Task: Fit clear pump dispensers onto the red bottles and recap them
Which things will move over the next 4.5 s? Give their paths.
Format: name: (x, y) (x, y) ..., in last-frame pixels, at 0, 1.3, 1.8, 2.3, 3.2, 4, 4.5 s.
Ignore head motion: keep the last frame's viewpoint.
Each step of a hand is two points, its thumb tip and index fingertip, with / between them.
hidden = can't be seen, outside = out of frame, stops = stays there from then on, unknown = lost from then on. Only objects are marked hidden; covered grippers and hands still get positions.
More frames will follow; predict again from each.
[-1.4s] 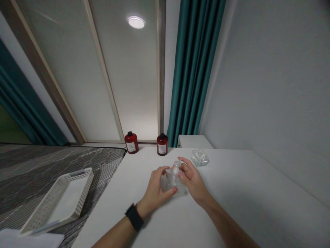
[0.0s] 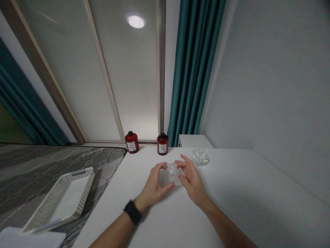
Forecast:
clear square dispenser bottle with pump: (169, 176) (170, 177) (170, 176) (171, 177) (169, 171) (179, 157) (180, 154)
left hand: (172, 183)/(166, 164) (174, 185)/(168, 165) (174, 184)/(168, 165) (173, 186)/(170, 166) (169, 177)/(164, 162) stops
right hand: (179, 173)/(181, 156) (175, 174)/(176, 159) (174, 174)/(174, 162) (174, 175)/(174, 160) (175, 174)/(174, 162) (180, 158)/(181, 150) (181, 157)/(182, 147)

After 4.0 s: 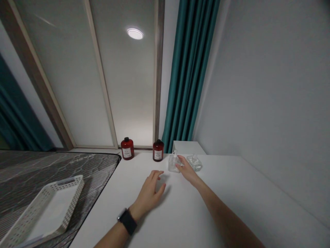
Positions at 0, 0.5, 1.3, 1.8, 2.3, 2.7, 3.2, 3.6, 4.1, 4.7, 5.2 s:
clear square dispenser bottle: (194, 163) (194, 163) (194, 163) (194, 162) (190, 168) (174, 182) (166, 187) stops
clear pump head with tube: (194, 158) (194, 158) (194, 158) (195, 157) (190, 163) (174, 178) (166, 181) (166, 181) (166, 180) (168, 181) (168, 182)
left hand: (163, 184)/(165, 173) (164, 185)/(166, 174) (164, 186)/(167, 180) (165, 186)/(168, 182) (164, 186)/(168, 182) (165, 184)/(167, 177) (166, 183)/(169, 178) (167, 184)/(169, 182) (165, 187)/(163, 180) (167, 194)/(165, 178) (167, 194)/(166, 180)
right hand: (176, 164)/(176, 156) (177, 163)/(178, 153) (185, 170)/(183, 167) (191, 165)/(201, 157) (190, 173)/(193, 160) (178, 192)/(175, 172) (170, 198)/(169, 171) (169, 199)/(169, 171) (169, 199)/(170, 170) (170, 188)/(169, 170) (170, 188)/(168, 171)

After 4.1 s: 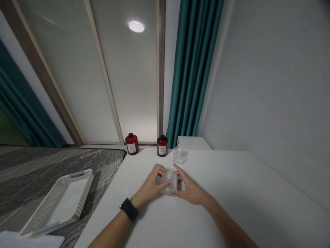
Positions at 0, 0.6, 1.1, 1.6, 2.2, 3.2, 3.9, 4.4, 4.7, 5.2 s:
clear square dispenser bottle: (169, 183) (171, 183) (172, 183) (171, 184) (171, 185) (172, 185) (172, 186) (173, 186) stops
clear pump head with tube: (170, 175) (171, 176) (172, 176) (173, 177) (173, 177) (175, 177) (174, 177) (174, 176) (175, 176) (179, 172)
left hand: (169, 181)/(167, 175) (171, 188)/(169, 173) (171, 188)/(170, 174) (172, 188)/(169, 175) (168, 192)/(167, 176) (169, 193)/(168, 178) (170, 193)/(169, 178) (170, 192)/(168, 178) (170, 192)/(168, 178) (171, 196)/(170, 180)
right hand: (173, 193)/(174, 165) (174, 182)/(173, 165) (174, 183)/(172, 166) (172, 181)/(173, 165) (174, 181)/(175, 163) (175, 183)/(174, 165) (173, 184)/(173, 165) (175, 183)/(172, 167) (174, 181)/(170, 169) (178, 176)/(176, 164)

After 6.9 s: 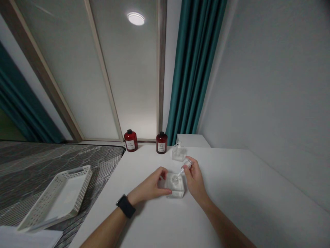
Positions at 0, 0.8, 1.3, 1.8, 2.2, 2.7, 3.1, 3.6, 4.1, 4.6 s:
clear square dispenser bottle: (175, 185) (175, 185) (175, 185) (175, 184) (175, 185) (175, 184) (175, 185) (175, 185) (175, 184) (176, 173)
clear pump head with tube: (187, 165) (187, 164) (188, 163) (198, 162) (198, 162) (196, 162) (196, 158) stops
left hand: (169, 193)/(168, 178) (170, 192)/(168, 178) (170, 192)/(169, 178) (169, 191)/(168, 177) (169, 191)/(168, 177) (168, 190)/(168, 177) (168, 191)/(168, 177) (169, 191)/(168, 177) (171, 192)/(169, 177) (169, 183)/(168, 168)
right hand: (185, 165)/(185, 158) (185, 166)/(185, 157) (187, 161)/(186, 156) (194, 162)/(195, 159) (195, 161)/(196, 159) (197, 162)/(194, 158) (192, 170)/(191, 165) (192, 165)/(188, 161) (180, 196)/(175, 171) (179, 178)/(179, 159)

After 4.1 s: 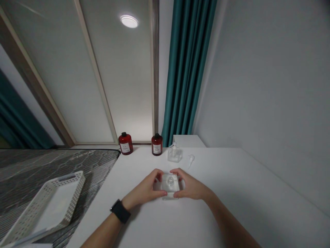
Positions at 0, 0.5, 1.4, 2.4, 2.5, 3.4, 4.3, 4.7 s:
clear square dispenser bottle: (170, 185) (172, 174) (173, 164) stops
red bottle with white label: (125, 144) (125, 144) (125, 144) (124, 145) (125, 145) (133, 146) (160, 176) (163, 178)
black bottle cap: (124, 134) (124, 134) (124, 134) (123, 134) (123, 134) (127, 134) (173, 182) (177, 181)
left hand: (166, 194)/(164, 178) (165, 185)/(163, 169) (162, 184)/(163, 178) (128, 140)/(116, 137) (129, 140)/(120, 136) (133, 140)/(128, 137) (167, 185)/(168, 170) (171, 189)/(168, 168)
right hand: (176, 197)/(170, 173) (174, 179)/(175, 160) (182, 168)/(177, 160) (164, 191)/(157, 195) (164, 192)/(156, 196) (163, 191)/(156, 195) (177, 179)/(172, 174) (172, 181)/(172, 178)

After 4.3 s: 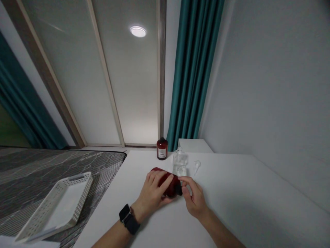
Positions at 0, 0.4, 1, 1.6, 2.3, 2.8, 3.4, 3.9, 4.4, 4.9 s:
black bottle cap: (179, 189) (183, 189) (187, 180) (185, 178) (188, 179) stops
left hand: (172, 192)/(174, 176) (177, 196)/(174, 174) (170, 197)/(171, 172) (170, 199)/(171, 174) stops
right hand: (184, 186)/(178, 180) (178, 188)/(178, 184) (185, 174)/(187, 179) (185, 180)/(180, 176) (185, 178)/(183, 172) (185, 179)/(183, 170) (187, 182)/(184, 172) (187, 182)/(183, 175) (187, 179)/(182, 177) (190, 183)/(183, 177)

